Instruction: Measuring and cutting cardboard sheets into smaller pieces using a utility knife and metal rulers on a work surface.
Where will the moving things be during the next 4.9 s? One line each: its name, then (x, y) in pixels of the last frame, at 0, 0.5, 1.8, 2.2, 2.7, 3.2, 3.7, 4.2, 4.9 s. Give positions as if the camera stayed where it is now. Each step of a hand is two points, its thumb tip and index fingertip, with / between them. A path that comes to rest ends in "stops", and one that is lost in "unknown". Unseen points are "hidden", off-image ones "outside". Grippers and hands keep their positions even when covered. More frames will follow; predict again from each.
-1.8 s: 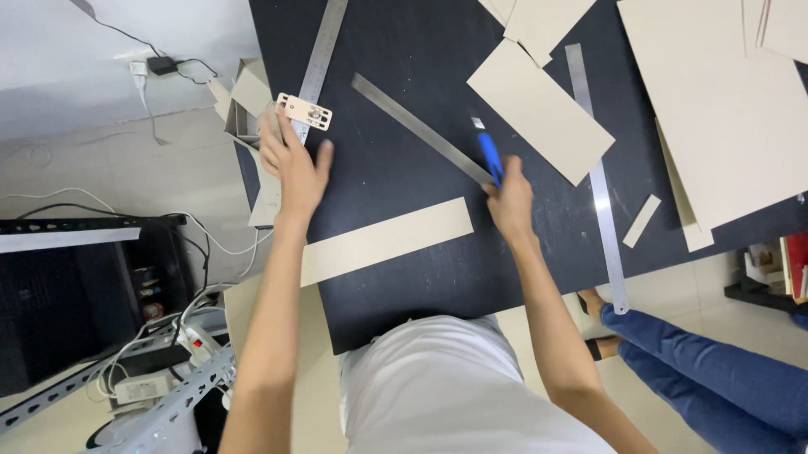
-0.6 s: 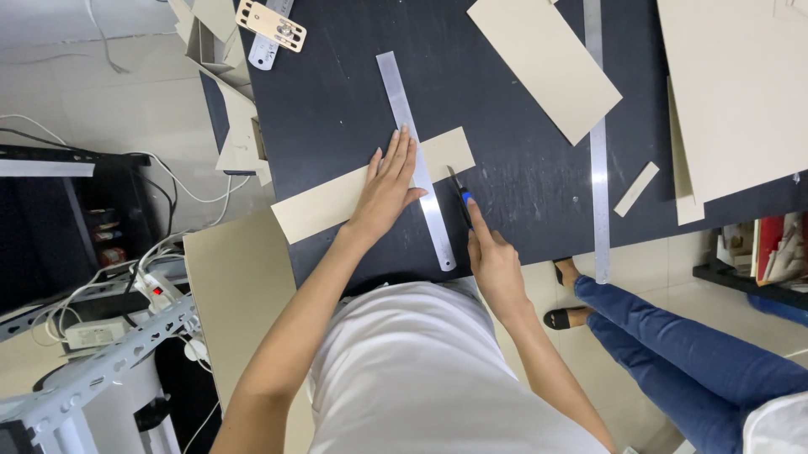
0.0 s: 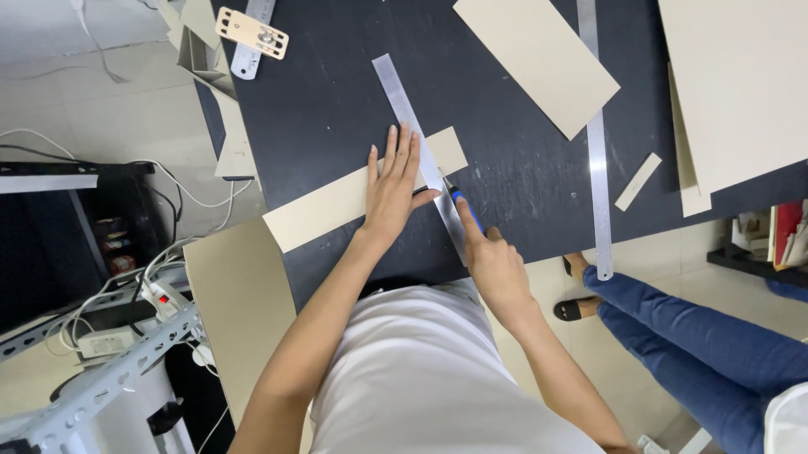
blue utility knife: (461, 204) (463, 202) (460, 199) (445, 156) (468, 209) (448, 174) (443, 151) (465, 216) (452, 186)
left hand: (440, 195)/(418, 135) (442, 194)/(414, 134) (436, 195)/(413, 134) (438, 196)/(413, 133) (435, 195)/(412, 134) (434, 196)/(413, 136) (437, 196)/(413, 135) (435, 196)/(413, 134) (379, 203)/(376, 163)
right hand: (470, 241)/(459, 201) (473, 243)/(460, 200) (474, 238)/(457, 199) (461, 196)/(450, 156) (485, 243)/(469, 210) (460, 210)/(443, 169) (461, 188)/(447, 151) (476, 250)/(460, 213) (433, 232)/(462, 213)

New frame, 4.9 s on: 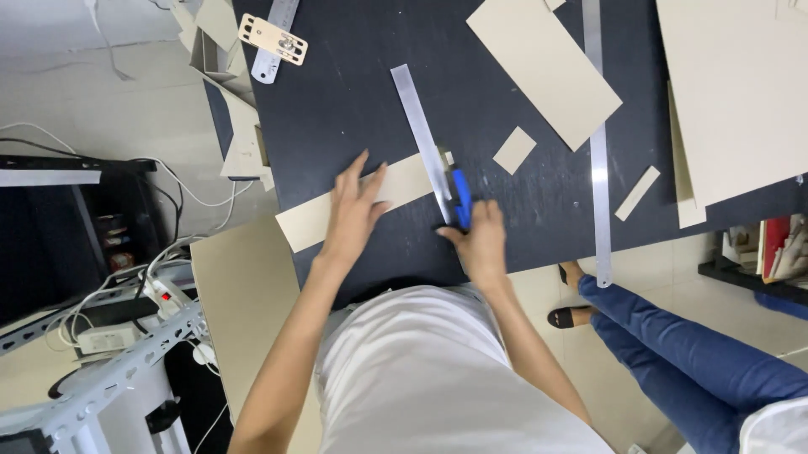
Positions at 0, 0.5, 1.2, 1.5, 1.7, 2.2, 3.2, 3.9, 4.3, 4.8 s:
short steel ruler: (431, 161) (419, 148) (405, 150) (400, 154) (399, 156) (399, 157) (399, 152) stops
blue utility knife: (458, 192) (514, 188) (465, 190) (445, 190) (432, 202) (427, 214) (441, 222) (438, 223) (435, 222) (403, 112)
long cardboard strip: (367, 199) (375, 201) (404, 157) (410, 148) stops
left hand: (387, 205)/(386, 166) (367, 214)/(351, 205) (392, 179)/(392, 135) (407, 184)/(406, 131) (406, 188)/(405, 136) (404, 195)/(403, 135) (407, 194)/(382, 109) (406, 196)/(383, 109) (404, 193)/(382, 110) (401, 189)/(381, 106)
right hand: (438, 236)/(468, 219) (462, 221)/(487, 210) (421, 220)/(443, 203) (413, 229)/(434, 215) (407, 240)/(430, 211) (405, 252)/(425, 225) (417, 259)/(429, 229) (416, 259)/(425, 232) (415, 257)/(425, 236) (411, 151)/(414, 106)

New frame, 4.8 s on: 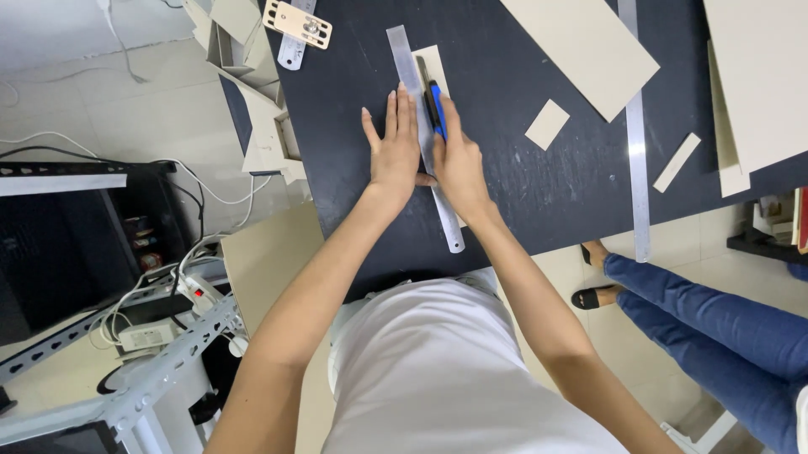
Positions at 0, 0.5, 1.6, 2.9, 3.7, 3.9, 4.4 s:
blue utility knife: (434, 103) (437, 116) (433, 100) (452, 169) (424, 85) (434, 116) (507, 278)
right hand: (442, 143)/(446, 96) (453, 152)/(440, 108) (444, 136)/(435, 92) (467, 207)/(454, 163) (432, 118)/(426, 77) (443, 146)/(434, 105) (517, 304)/(506, 264)

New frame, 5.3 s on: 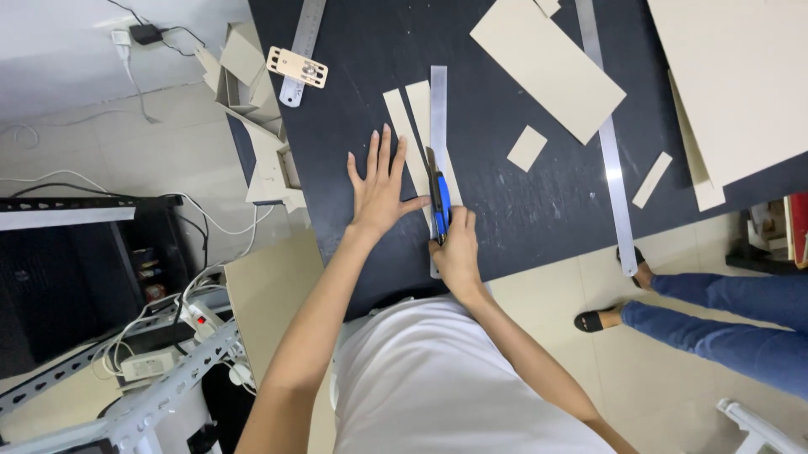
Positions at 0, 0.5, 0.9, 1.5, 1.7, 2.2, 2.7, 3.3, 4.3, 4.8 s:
blue utility knife: (439, 199) (461, 215) (504, 210) (484, 209) (474, 210) stops
narrow cardboard strip: (415, 166) (418, 169) (390, 182) (370, 176) stops
left hand: (430, 202)/(404, 140) (430, 177)/(423, 143) (401, 187)/(394, 159) (449, 177)/(450, 126) (450, 180)/(444, 126) (445, 185)/(446, 128) stops
right hand: (433, 245)/(448, 218) (450, 259)/(467, 228) (468, 238)/(504, 221) (453, 243)/(484, 218) (453, 244)/(480, 220) stops

